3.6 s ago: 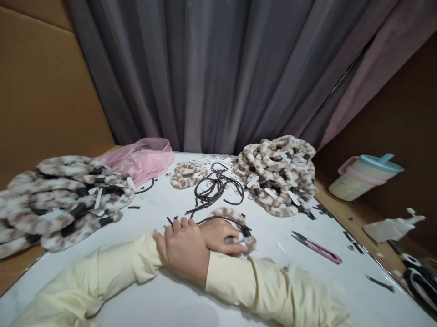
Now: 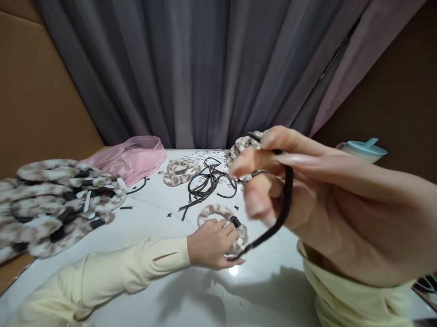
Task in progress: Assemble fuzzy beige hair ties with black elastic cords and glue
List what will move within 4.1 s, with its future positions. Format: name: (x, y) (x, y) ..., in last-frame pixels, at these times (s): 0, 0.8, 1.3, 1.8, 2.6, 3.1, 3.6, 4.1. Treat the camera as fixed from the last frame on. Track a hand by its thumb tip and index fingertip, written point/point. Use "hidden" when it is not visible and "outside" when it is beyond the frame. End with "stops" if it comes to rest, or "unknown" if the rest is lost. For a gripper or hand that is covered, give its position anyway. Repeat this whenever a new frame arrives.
fuzzy beige spotted hair tie: (223, 226) (215, 217) (212, 224) (212, 222) (232, 211) (233, 207) (224, 201) (229, 203)
black elastic cord piece: (281, 218) (241, 195) (234, 204) (234, 199) (239, 201) (237, 202) (238, 206) (243, 204)
left hand: (243, 259)/(234, 238) (232, 191)/(231, 222) (234, 200)/(232, 220) (237, 192)/(232, 218) (230, 209)/(235, 213) (229, 208)/(234, 208) (230, 212)/(237, 212) (226, 202)/(235, 199)
right hand: (341, 113)/(248, 166) (248, 194)/(242, 202) (244, 198)/(237, 210) (240, 196)/(235, 207) (252, 188)/(243, 200) (248, 188)/(239, 196) (245, 190)/(234, 196) (246, 182)/(232, 177)

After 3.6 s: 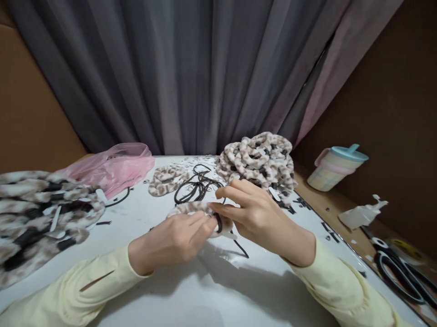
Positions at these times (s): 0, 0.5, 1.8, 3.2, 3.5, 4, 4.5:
fuzzy beige spotted hair tie: (203, 216) (210, 217) (201, 200) (213, 225) (212, 229) (208, 213) (225, 185)
black elastic cord piece: (220, 220) (226, 218) (208, 207) (213, 214) (209, 220) (211, 207) (227, 176)
left hand: (208, 230)/(217, 228) (206, 217)/(216, 213) (200, 205)/(201, 211) (207, 244)/(224, 246) (202, 240)/(224, 232) (203, 211)/(205, 208) (228, 167)/(223, 175)
right hand: (224, 205)/(213, 210) (227, 195)/(213, 189) (214, 205)/(218, 217) (224, 231)/(215, 231) (220, 225)/(219, 234) (227, 205)/(218, 212) (233, 172)/(230, 174)

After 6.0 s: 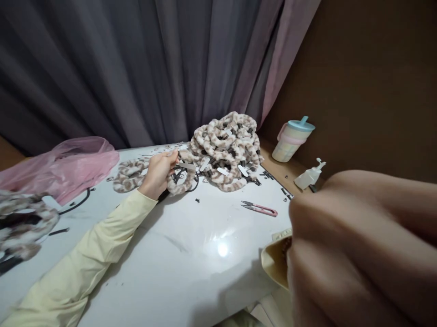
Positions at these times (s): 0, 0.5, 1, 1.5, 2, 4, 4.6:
fuzzy beige spotted hair tie: (182, 180) (182, 178) (179, 181) (177, 175) (182, 173) (177, 176) (177, 172)
black elastic cord piece: (184, 167) (184, 166) (178, 164) (179, 165) (195, 191) (180, 164) (185, 184)

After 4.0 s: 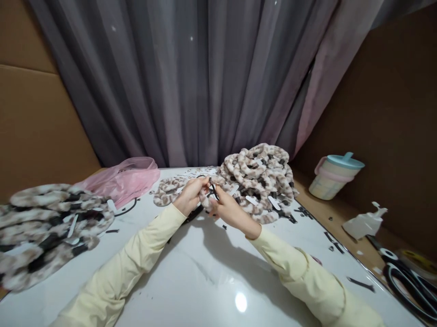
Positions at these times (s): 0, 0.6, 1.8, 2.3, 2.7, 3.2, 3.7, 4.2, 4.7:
fuzzy beige spotted hair tie: (210, 200) (210, 196) (211, 201) (212, 198) (211, 202) (214, 203) (211, 202) (215, 218) (222, 224)
black elastic cord piece: (214, 189) (217, 209) (217, 179) (214, 184) (214, 186) (219, 198) (216, 188) (225, 186) (230, 189)

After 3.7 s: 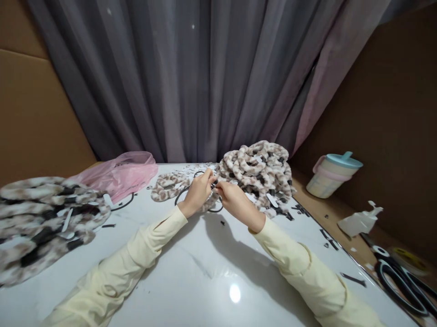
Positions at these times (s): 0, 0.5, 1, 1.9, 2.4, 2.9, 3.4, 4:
fuzzy beige spotted hair tie: (210, 198) (214, 214) (220, 221) (212, 196) (220, 190) (214, 187) (212, 190) (212, 198)
black elastic cord piece: (215, 184) (225, 183) (229, 186) (216, 178) (223, 182) (221, 175) (212, 185) (219, 177)
left hand: (213, 177)/(215, 181) (224, 180)/(221, 186) (233, 182)/(228, 189) (220, 171)/(211, 179) (222, 176)/(219, 181) (215, 176)/(216, 177) (213, 173)/(214, 177) (218, 170)/(215, 176)
right hand: (220, 191)/(217, 196) (233, 181)/(231, 188) (227, 181)/(229, 189) (214, 187)/(212, 185) (219, 182)/(219, 197) (217, 184)/(218, 197) (214, 186)/(214, 192) (231, 188)/(225, 188)

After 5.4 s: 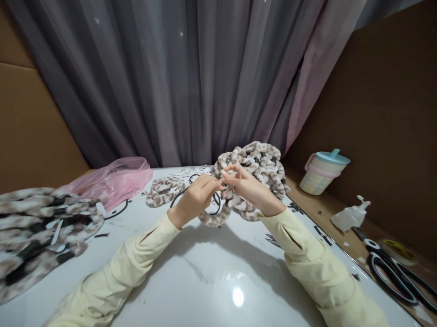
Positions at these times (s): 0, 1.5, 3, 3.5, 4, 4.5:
fuzzy beige spotted hair tie: (214, 207) (213, 191) (211, 191) (210, 190) (209, 198) (206, 205)
black elastic cord piece: (223, 182) (220, 176) (217, 176) (216, 175) (215, 179) (213, 182)
left hand: (218, 187)/(223, 190) (215, 179)/(221, 172) (215, 177)/(214, 170) (212, 176)/(211, 173) (214, 169)/(213, 184) (212, 175)/(206, 192)
right hand: (221, 174)/(224, 171) (226, 179)/(219, 173) (224, 179)/(209, 171) (221, 179)/(213, 172) (217, 182)/(214, 181) (212, 178)/(219, 181)

